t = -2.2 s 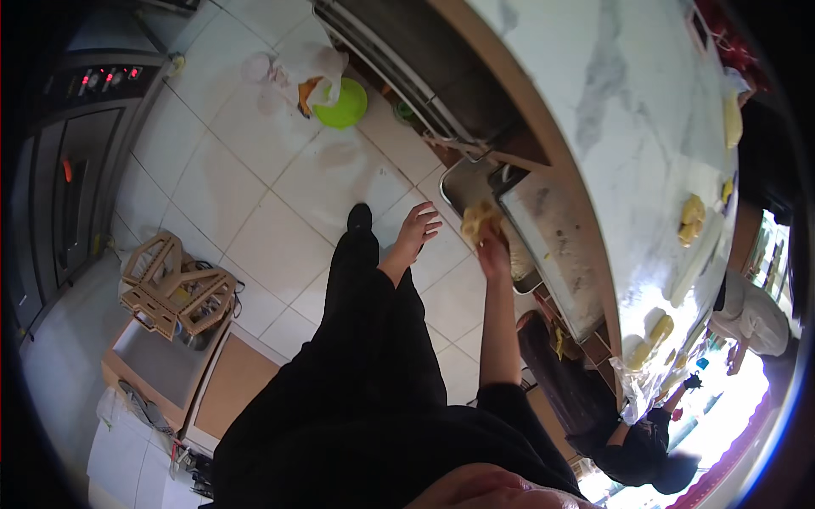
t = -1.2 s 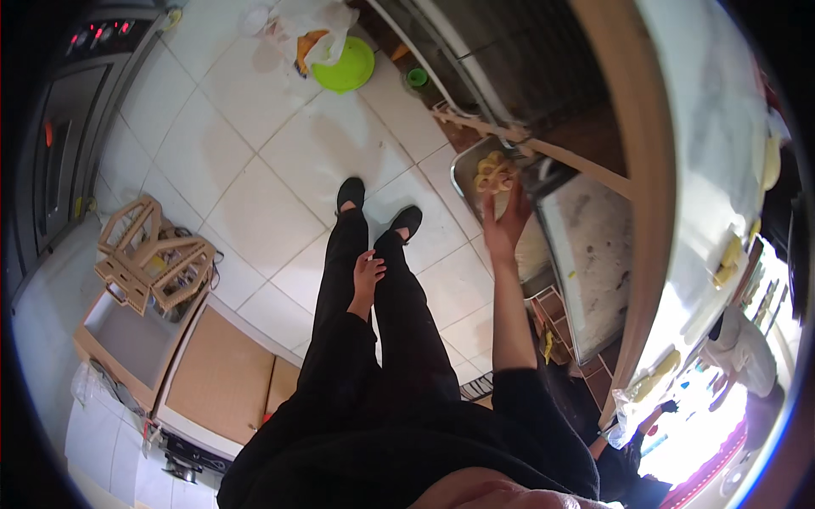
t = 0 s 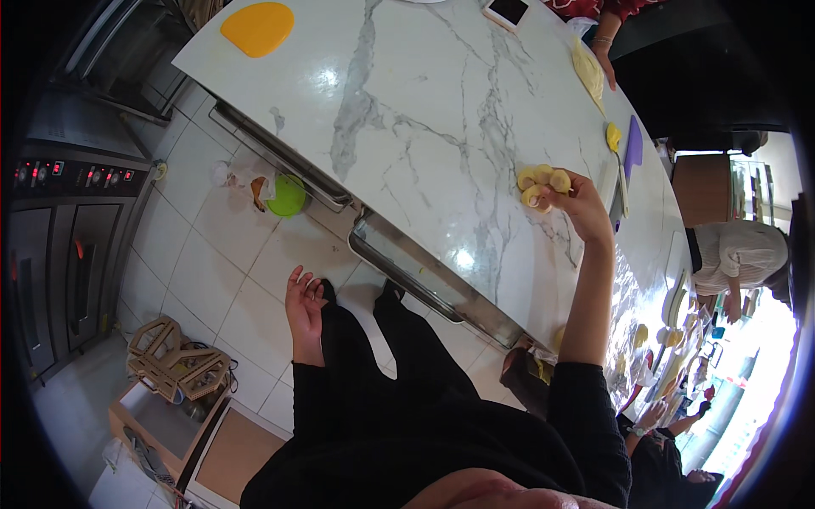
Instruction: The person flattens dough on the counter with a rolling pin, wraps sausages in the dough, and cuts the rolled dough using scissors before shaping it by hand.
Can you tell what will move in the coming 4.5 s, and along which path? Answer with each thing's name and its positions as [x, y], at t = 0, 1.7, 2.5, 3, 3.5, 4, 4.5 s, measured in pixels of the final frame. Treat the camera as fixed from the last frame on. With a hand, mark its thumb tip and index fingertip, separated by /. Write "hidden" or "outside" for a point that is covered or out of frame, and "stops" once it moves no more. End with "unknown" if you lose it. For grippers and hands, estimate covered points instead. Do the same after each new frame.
flower-shaped sausage dough: [540, 186] [560, 447] [499, 408] [449, 286] [450, 292] [475, 289] [475, 283]
left hand: [294, 278]/[300, 263] [595, 355]/[599, 354] [378, 470]/[369, 454] [210, 416]/[198, 403] [221, 392]/[214, 380] [244, 388]/[238, 376] [252, 395]/[247, 385]
right hand: [542, 191]/[541, 172] [559, 453]/[562, 442] [512, 412]/[507, 402] [457, 278]/[462, 272] [454, 280]/[469, 266] [457, 284]/[473, 274] [456, 285]/[475, 277]

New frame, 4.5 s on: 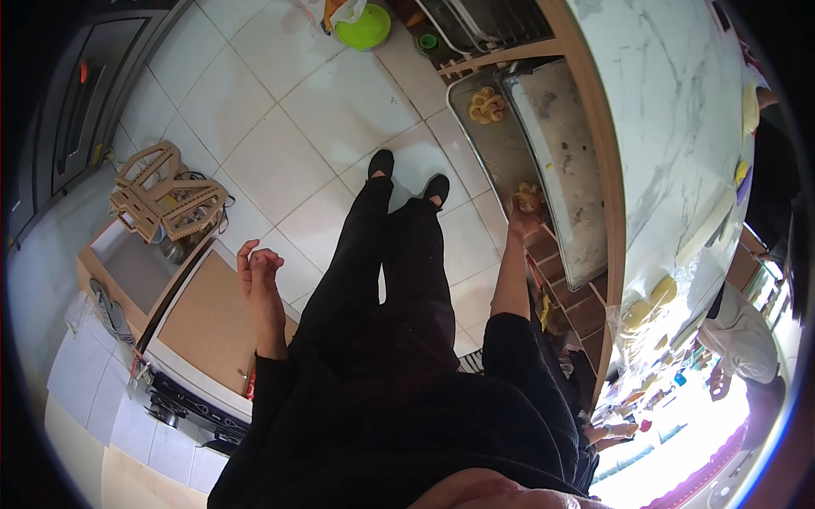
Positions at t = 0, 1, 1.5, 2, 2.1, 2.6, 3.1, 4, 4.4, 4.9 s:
flower-shaped sausage dough: [527, 197] [608, 397] hidden hidden hidden hidden hidden hidden hidden hidden
white rolling pin: [707, 229] [707, 229] [707, 229] [701, 214] [712, 208] hidden [659, 146] [697, 118] [678, 124] [661, 146]
yellow dough piece: [630, 341] [630, 341] [630, 341] [599, 370] [590, 400] [686, 152] [672, 144] [672, 126] [668, 124] [664, 130]
right hand: [516, 191]/[538, 193] [426, 481]/[397, 439] [597, 326]/[619, 331] [580, 363]/[596, 349] [578, 395]/[588, 376] [637, 156]/[669, 137] [626, 172]/[661, 165] [711, 133]/[702, 138] [691, 140]/[680, 147] [649, 161]/[671, 156]

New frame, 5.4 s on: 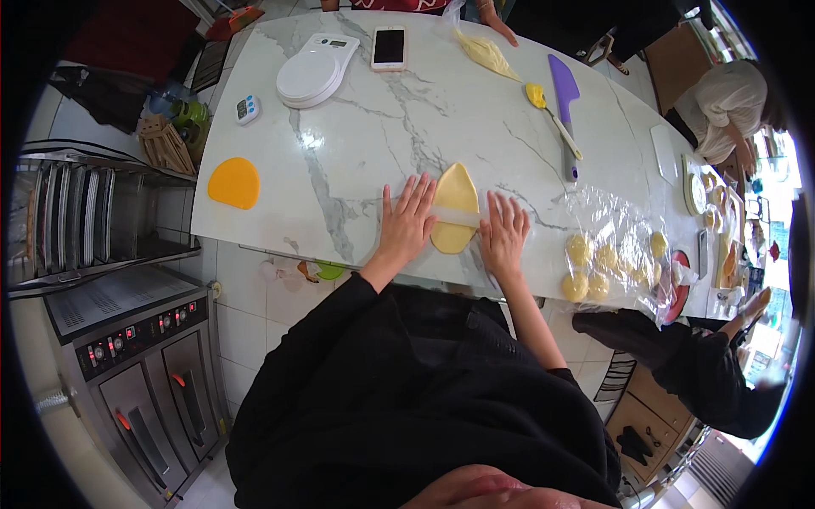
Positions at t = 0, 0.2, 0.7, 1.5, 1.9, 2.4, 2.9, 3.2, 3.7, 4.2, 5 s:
white rolling pin: [455, 216] [461, 183] [465, 159] [339, 163] [306, 174] [435, 193] [458, 175] [459, 151] [455, 186] [449, 222] [463, 179]
yellow dough piece: [455, 209] [454, 210] [453, 208] [450, 219] [464, 184] [454, 209] [456, 206] [454, 202] [454, 199] [452, 193] [454, 205]
left hand: [435, 210]/[434, 180] [442, 148]/[433, 119] [439, 113]/[434, 114] [310, 177]/[338, 192] [283, 197]/[313, 211] [411, 208]/[403, 191] [440, 155]/[431, 124] [438, 119]/[432, 110] [435, 154]/[426, 161] [429, 201]/[424, 171] [441, 140]/[434, 113]
right hand: [482, 217]/[490, 191] [491, 156]/[503, 136] [516, 126]/[522, 119] [454, 196]/[453, 189] [481, 171]/[473, 139] [471, 229]/[488, 195] [483, 153]/[497, 130] [481, 121]/[492, 111] [479, 160]/[492, 172] [470, 209]/[483, 181] [486, 147]/[499, 126]

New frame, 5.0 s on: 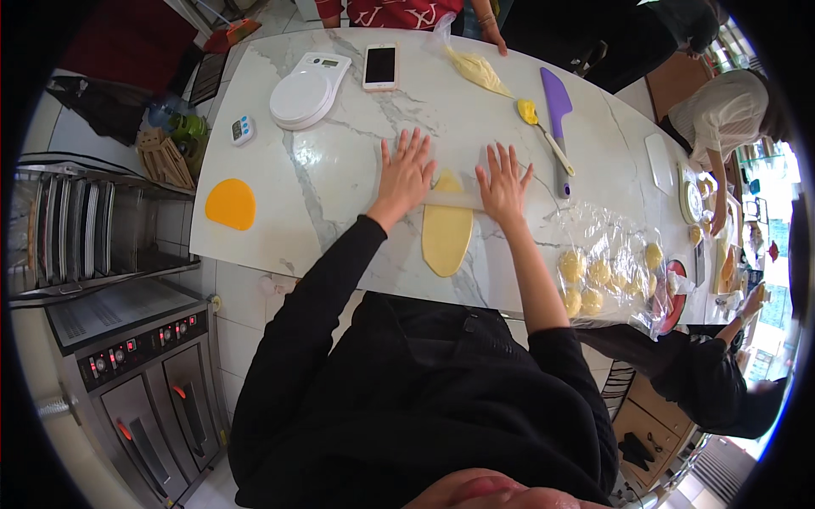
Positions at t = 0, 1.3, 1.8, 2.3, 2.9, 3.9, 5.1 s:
white rolling pin: [455, 200] [550, 263] [510, 290] [475, 257] [351, 292] [399, 240] [395, 208]
yellow dough piece: [591, 302] [591, 302] [591, 302] [591, 302] [601, 346] [388, 227] [391, 211]
left hand: [433, 161]/[427, 134] [456, 211]/[460, 175] [472, 276]/[479, 244] [488, 279]/[477, 280] [376, 279]/[376, 286] [380, 248]/[380, 222] [369, 173]/[363, 167]
right hand: [478, 167]/[491, 146] [542, 299]/[550, 292] [527, 318]/[536, 302] [579, 316]/[592, 302] [596, 352]/[601, 333] [421, 245]/[423, 218] [417, 180]/[427, 175]

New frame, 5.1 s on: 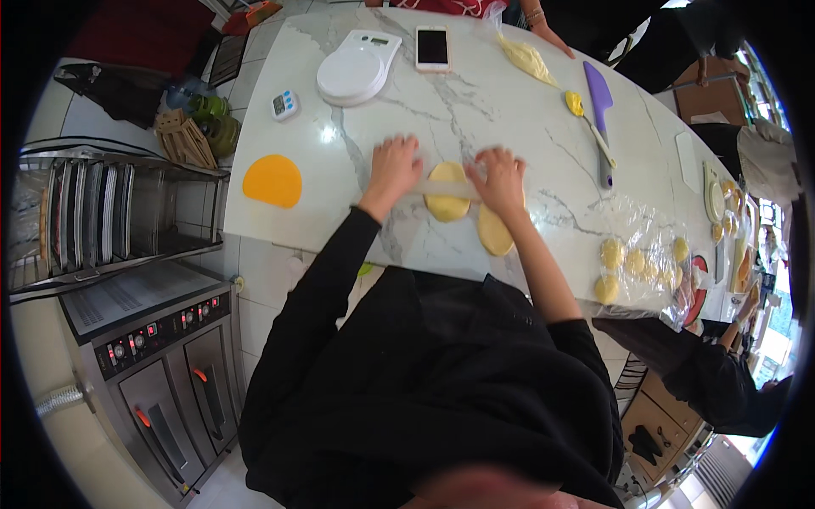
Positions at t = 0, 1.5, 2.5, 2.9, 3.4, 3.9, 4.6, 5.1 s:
white rolling pin: [447, 188] [319, 214] [437, 208] [449, 169] [439, 152] [445, 187] [437, 253] [445, 165]
yellow dough piece: [447, 191] [443, 228] [440, 203] [444, 203] [442, 202] [445, 195] [441, 198] [442, 204]
left hand: [420, 152]/[414, 146] [308, 233]/[293, 225] [401, 212]/[399, 189] [424, 141]/[414, 114] [421, 130]/[413, 137] [415, 137]/[413, 116] [416, 251]/[417, 223] [431, 129]/[422, 100]
right hand: [471, 161]/[480, 157] [454, 205]/[457, 196] [460, 223]/[469, 184] [477, 144]/[492, 118] [463, 144]/[473, 151] [463, 148]/[474, 130] [466, 255]/[462, 227] [469, 137]/[482, 113]

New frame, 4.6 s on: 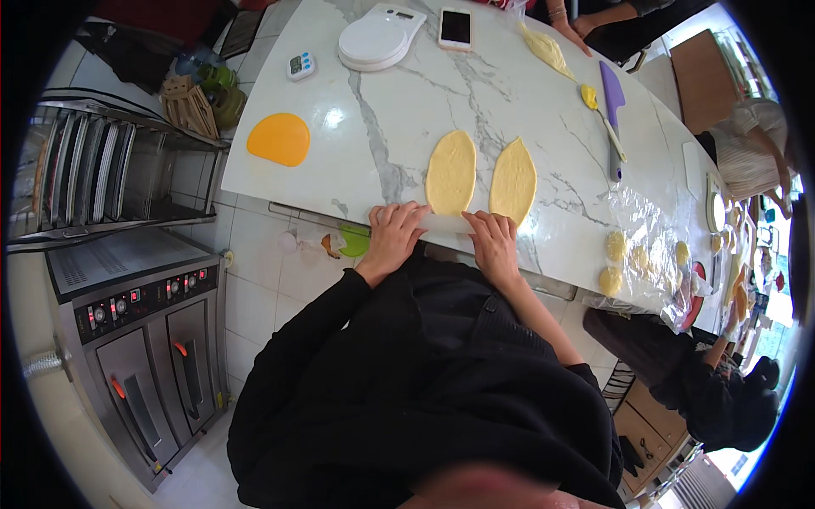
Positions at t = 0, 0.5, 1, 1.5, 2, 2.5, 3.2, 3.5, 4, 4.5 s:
white rolling pin: [446, 223] [461, 136] [460, 128] [568, 173] [569, 191] stops
sausage: hidden hidden hidden hidden hidden hidden [685, 303] [709, 278] [513, 156] [510, 153]
sausage: hidden hidden hidden hidden hidden hidden [682, 300] [704, 273] [516, 151] [519, 120]
left hand: [421, 223]/[426, 194] [447, 103]/[441, 75] [448, 115]/[444, 84] [459, 169]/[460, 135] [462, 185]/[460, 150] stops
right hand: [473, 232]/[472, 202] [484, 116]/[499, 95] [463, 141]/[465, 126] [556, 184]/[569, 178] [680, 302]/[688, 299] [675, 303]/[683, 296] [683, 304]/[686, 304] [702, 274]/[702, 272] [523, 159]/[522, 151] [515, 134]/[512, 117]

